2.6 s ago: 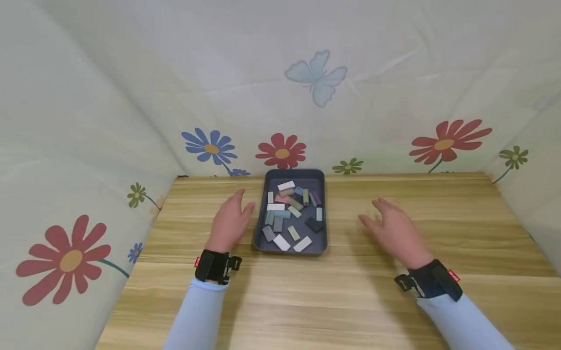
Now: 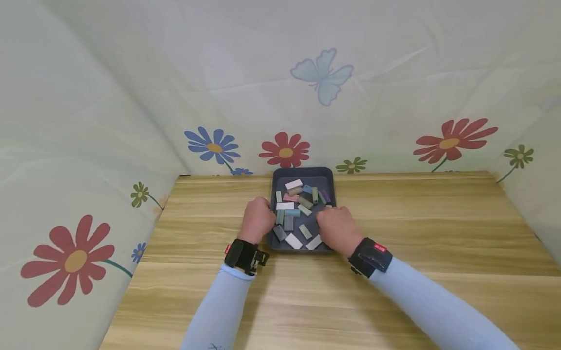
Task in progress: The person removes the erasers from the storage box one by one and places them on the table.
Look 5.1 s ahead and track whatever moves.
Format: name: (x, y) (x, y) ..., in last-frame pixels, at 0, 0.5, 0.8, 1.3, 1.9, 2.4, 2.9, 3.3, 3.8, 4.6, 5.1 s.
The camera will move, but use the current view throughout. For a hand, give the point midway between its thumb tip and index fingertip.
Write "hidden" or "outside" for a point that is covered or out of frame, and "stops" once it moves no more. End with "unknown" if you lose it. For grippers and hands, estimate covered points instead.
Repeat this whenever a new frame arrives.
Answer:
black eraser: hidden hidden hidden (318, 215) (367, 181) (357, 186) (356, 187) hidden hidden (360, 192) (360, 192)
right hand: (325, 224) (324, 222) (323, 227) (319, 215) (364, 186) (357, 187) (358, 188) (357, 188) (333, 180) (314, 193) (315, 190)

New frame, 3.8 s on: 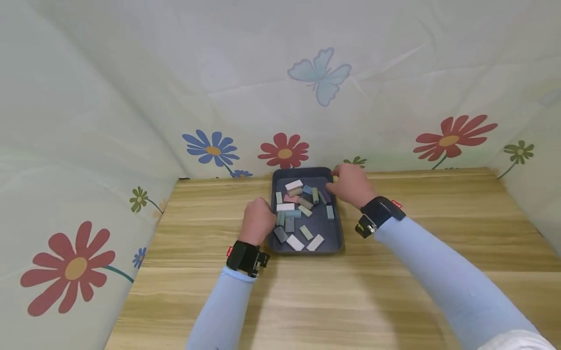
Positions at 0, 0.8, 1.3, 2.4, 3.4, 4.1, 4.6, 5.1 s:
gray-green eraser: (315, 195) hidden hidden (383, 181) (374, 189) stops
right hand: (333, 180) (314, 194) (315, 190) (382, 180) (375, 186) (378, 186) (367, 178) (311, 201)

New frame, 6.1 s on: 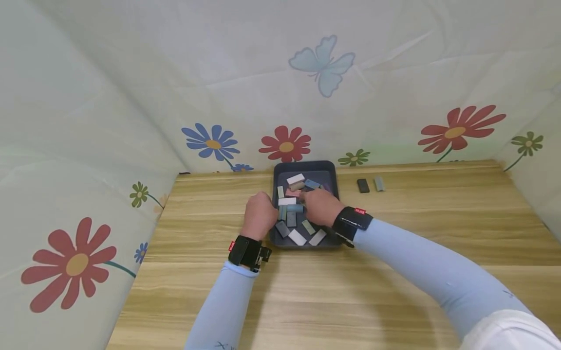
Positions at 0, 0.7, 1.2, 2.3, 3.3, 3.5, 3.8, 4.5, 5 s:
pale green eraser: hidden (303, 198) (318, 200) (394, 181) stops
right hand: (306, 204) (315, 216) (320, 200) (393, 176) (391, 178) (391, 179) (391, 178) (341, 172) (303, 195)

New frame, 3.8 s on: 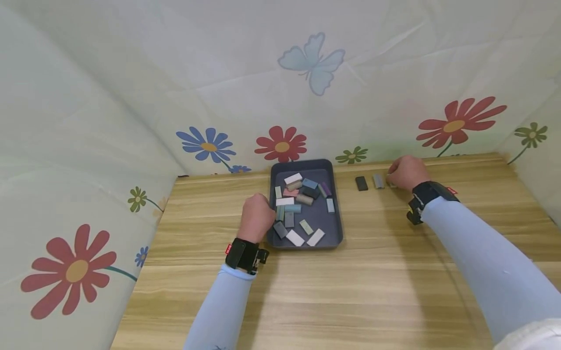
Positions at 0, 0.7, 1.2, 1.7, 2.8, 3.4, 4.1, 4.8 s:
brown-gray eraser: (304, 198) (304, 198) (304, 198) hidden (302, 201) (327, 179) (396, 158) (405, 173)
right hand: (390, 176) (337, 171) (300, 195) (301, 199) (312, 211) (329, 178) (394, 161) (405, 171)

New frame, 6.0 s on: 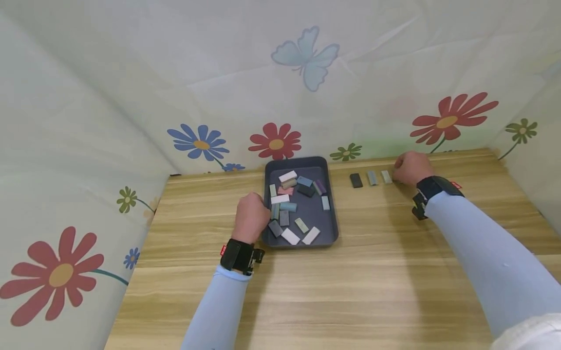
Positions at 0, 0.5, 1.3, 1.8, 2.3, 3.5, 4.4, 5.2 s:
black eraser: (306, 191) (306, 191) (306, 191) (300, 189) (297, 191) (297, 195) (311, 190) (381, 157)
right hand: (395, 172) (392, 165) (315, 172) (304, 188) (305, 192) (306, 198) (313, 192) (379, 161)

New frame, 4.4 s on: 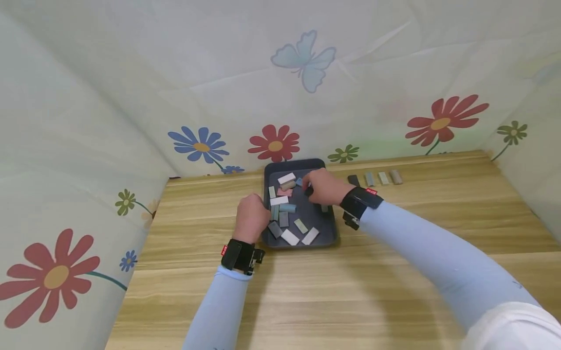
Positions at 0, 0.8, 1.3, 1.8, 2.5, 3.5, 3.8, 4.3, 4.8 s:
black eraser: (309, 191) (378, 158) (408, 161) (411, 166) (410, 170) (410, 176) stops
right hand: (311, 193) (375, 162) (402, 164) (409, 168) (407, 171) (407, 168) (383, 160) (315, 173) (298, 184)

